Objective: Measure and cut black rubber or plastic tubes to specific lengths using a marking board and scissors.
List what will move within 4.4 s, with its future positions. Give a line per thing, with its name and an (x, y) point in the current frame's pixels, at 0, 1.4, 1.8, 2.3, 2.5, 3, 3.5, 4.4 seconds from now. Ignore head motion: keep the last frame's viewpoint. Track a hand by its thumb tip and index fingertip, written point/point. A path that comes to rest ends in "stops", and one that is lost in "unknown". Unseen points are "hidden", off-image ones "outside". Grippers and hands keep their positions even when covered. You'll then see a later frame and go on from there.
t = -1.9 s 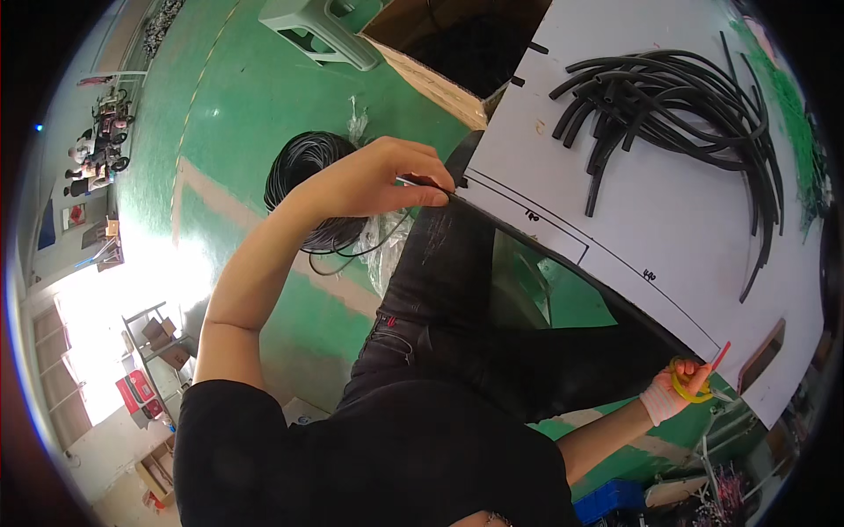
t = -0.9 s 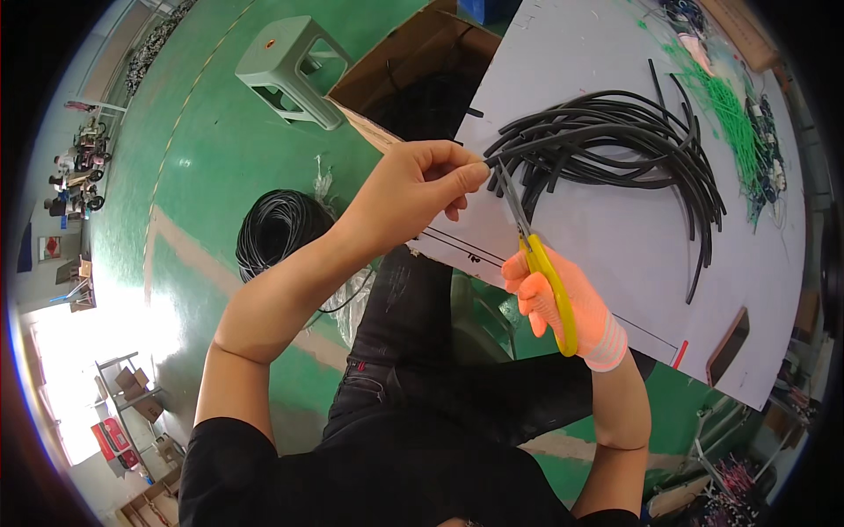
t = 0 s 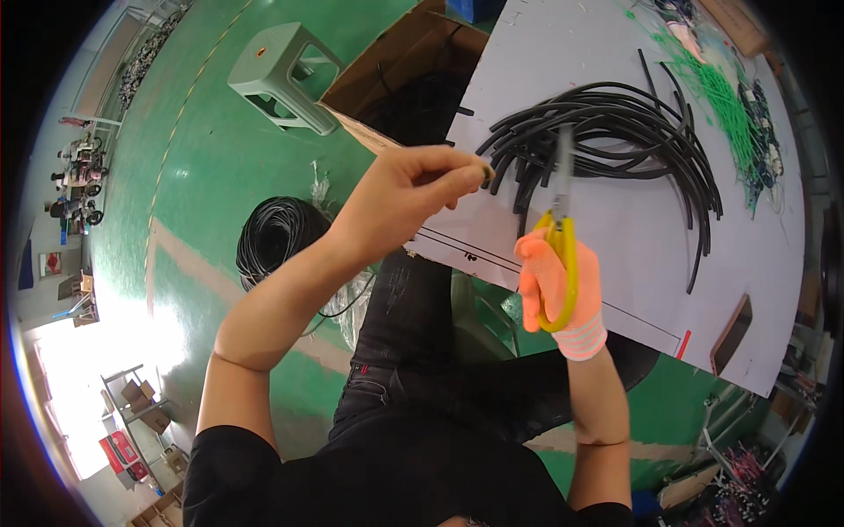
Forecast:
yellow-handled scissors: (561, 221) (672, 381) (672, 380) (675, 381) (676, 379) (673, 380) (677, 376) (536, 246)
long black rubber tubing: (485, 173) (569, 321) (570, 320) (569, 323) (570, 323) (531, 302) (526, 301) (578, 127)
left hand: (479, 185)/(480, 186) (372, 249)/(365, 244) (371, 246)/(366, 243) (372, 249)/(367, 246) (372, 253)/(364, 248) (392, 251)/(391, 241) (396, 256)/(397, 246) (477, 166)/(472, 179)
right hand: (523, 255)/(517, 259) (661, 359)/(656, 356) (660, 358)/(655, 357) (663, 360)/(654, 360) (661, 358)/(655, 358) (674, 361)/(666, 369) (679, 360)/(672, 362) (533, 280)/(522, 283)

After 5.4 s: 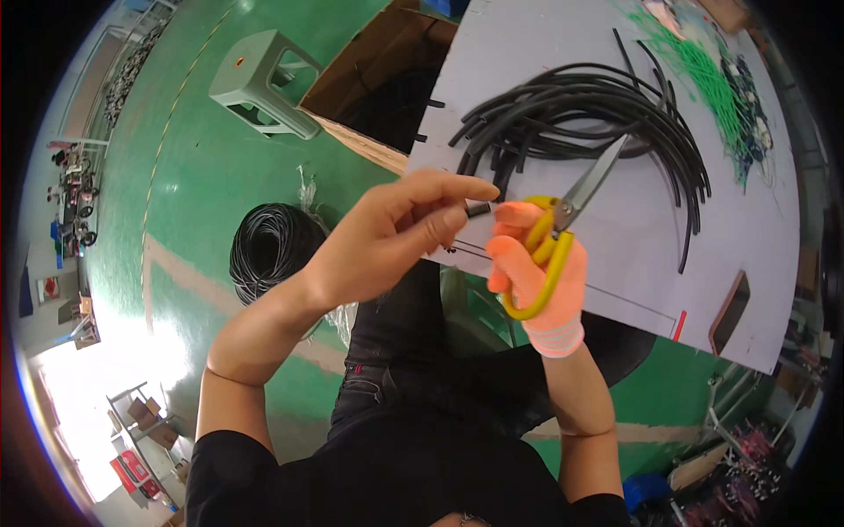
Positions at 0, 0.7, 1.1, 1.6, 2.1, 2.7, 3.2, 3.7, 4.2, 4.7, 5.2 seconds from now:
yellow-handled scissors: (561, 221) (679, 376) (669, 360) (670, 359) (672, 360) (671, 360) (675, 359) (743, 240) (530, 235) (528, 227) (561, 221)
long black rubber tubing: (477, 209) (568, 310) (555, 306) (556, 305) (558, 307) (512, 289) (514, 289) (573, 119) (582, 135) (586, 133) (491, 172)
left hand: (464, 212)/(481, 195) (357, 256)/(345, 254) (334, 244)/(328, 242) (337, 241)/(329, 240) (341, 240)/(327, 243) (370, 251)/(370, 243) (379, 251)/(382, 241) (451, 167)/(451, 180) (485, 173)/(483, 182) (484, 167)/(482, 176) (481, 178)/(486, 183)
right hand: (500, 240)/(503, 220) (663, 353)/(654, 342) (655, 340)/(647, 343) (658, 339)/(649, 341) (659, 341)/(649, 342) (670, 340)/(664, 346) (675, 344)/(669, 345) (734, 278)/(714, 240) (508, 285)/(513, 256) (502, 275)/(514, 259) (520, 252)/(519, 253)

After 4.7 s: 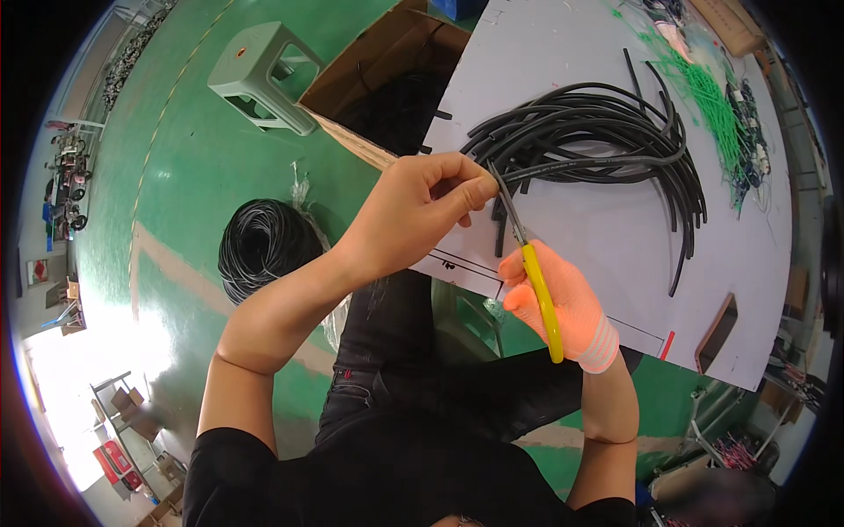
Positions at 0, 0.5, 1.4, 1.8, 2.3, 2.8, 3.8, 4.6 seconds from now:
yellow-handled scissors: (527, 250) (560, 246) (652, 393) (656, 379) stops
long black rubber tubing: (593, 162) (496, 193) (540, 327) (548, 322) (545, 325) (545, 324) (507, 305) (522, 303)
left hand: (490, 189)/(486, 196) (486, 201)/(489, 204) (351, 275)/(348, 266) (349, 272)/(340, 265) (346, 278)/(336, 269) (345, 273)/(336, 265) (368, 264)/(369, 255) (377, 256)/(378, 249)
right hand: (500, 298)/(511, 279) (518, 274)/(517, 274) (642, 369)/(638, 367) (644, 358)/(636, 357) (646, 357)/(637, 356) (647, 357)/(638, 354) (656, 360)/(653, 356) (663, 358)/(658, 357)

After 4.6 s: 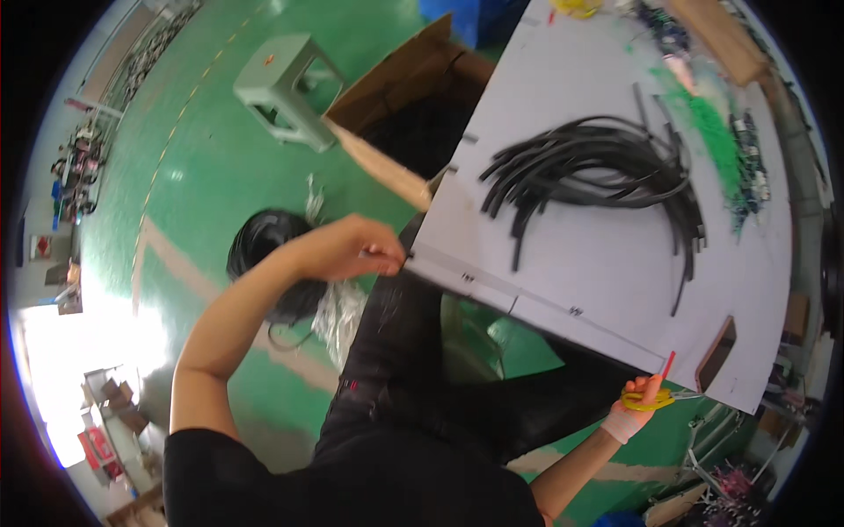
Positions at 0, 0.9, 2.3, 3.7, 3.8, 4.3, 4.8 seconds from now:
yellow-handled scissors: (657, 399) (549, 297) (525, 274) (650, 396) (651, 397) (651, 396) (642, 390)
long black rubber tubing: (525, 324) (594, 168) (483, 224) (550, 342) (550, 342) (551, 342) (528, 336)
left hand: (392, 274)/(393, 268) (474, 208)/(468, 220) (475, 229)/(473, 239) (360, 271)/(350, 268) (359, 269)/(349, 268) (359, 270)/(351, 267) (351, 278)/(340, 275)
right hand: (659, 378)/(654, 378) (533, 328)/(520, 317) (494, 305)/(496, 305) (636, 377)/(632, 378) (640, 379)/(633, 377) (640, 379)/(633, 378) (634, 373)/(630, 377)

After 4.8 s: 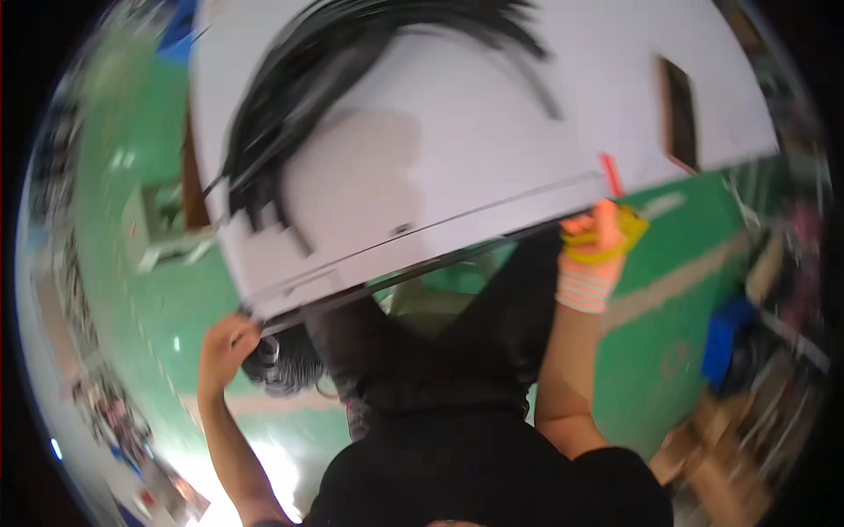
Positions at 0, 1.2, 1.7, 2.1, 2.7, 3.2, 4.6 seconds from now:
yellow-handled scissors: (625, 221) (642, 218) outside (334, 261) (302, 242) (341, 223) (637, 228)
long black rubber tubing: (415, 270) (394, 266) (261, 128) (238, 107) (246, 111) (243, 237) (454, 258)
left hand: (255, 337)/(250, 339) (268, 318)/(268, 311) (230, 288)/(241, 283) (233, 236)/(247, 236) (234, 237)/(246, 238) (240, 257)/(256, 250) (259, 328)/(252, 326)
right hand: (598, 208)/(598, 214) (638, 199)/(632, 200) unknown

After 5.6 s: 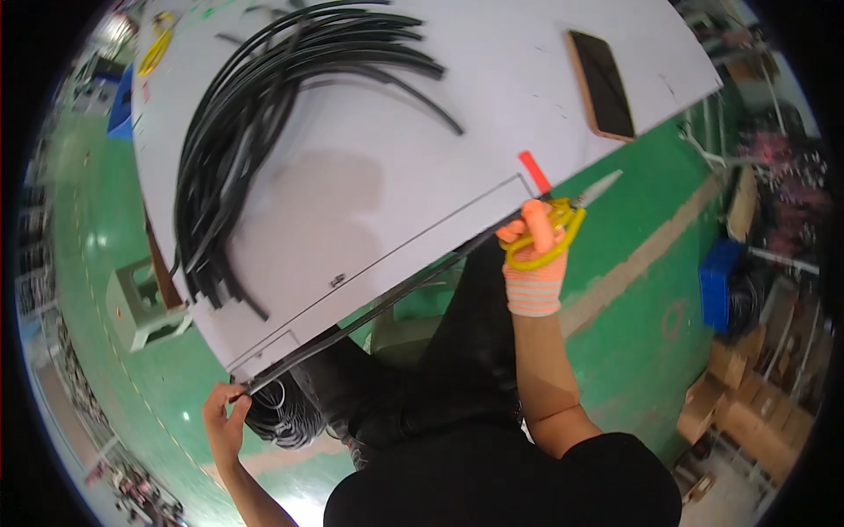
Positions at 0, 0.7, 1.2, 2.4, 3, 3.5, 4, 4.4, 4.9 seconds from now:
yellow-handled scissors: (571, 208) (586, 204) (598, 211) (247, 324) (265, 306) (577, 249) (586, 214) stops
long black rubber tubing: (389, 300) (349, 316) (341, 322) (176, 249) (241, 354) (374, 331) (402, 305) (398, 300) (397, 300)
left hand: (250, 400)/(243, 396) (252, 383)/(248, 372) (249, 385)/(244, 375) (198, 330)/(212, 321) (230, 376)/(233, 348) (268, 401)/(268, 395) (247, 409)/(243, 407) (245, 401)/(244, 401) (247, 399)/(244, 401)
right hand: (534, 212)/(534, 214) (573, 188)/(570, 189) (594, 187)/(583, 190) (260, 388)/(280, 334) (263, 360)/(263, 342) (515, 246)/(510, 244) (544, 210)/(547, 214) (542, 209)/(541, 217) (543, 211)/(538, 214)

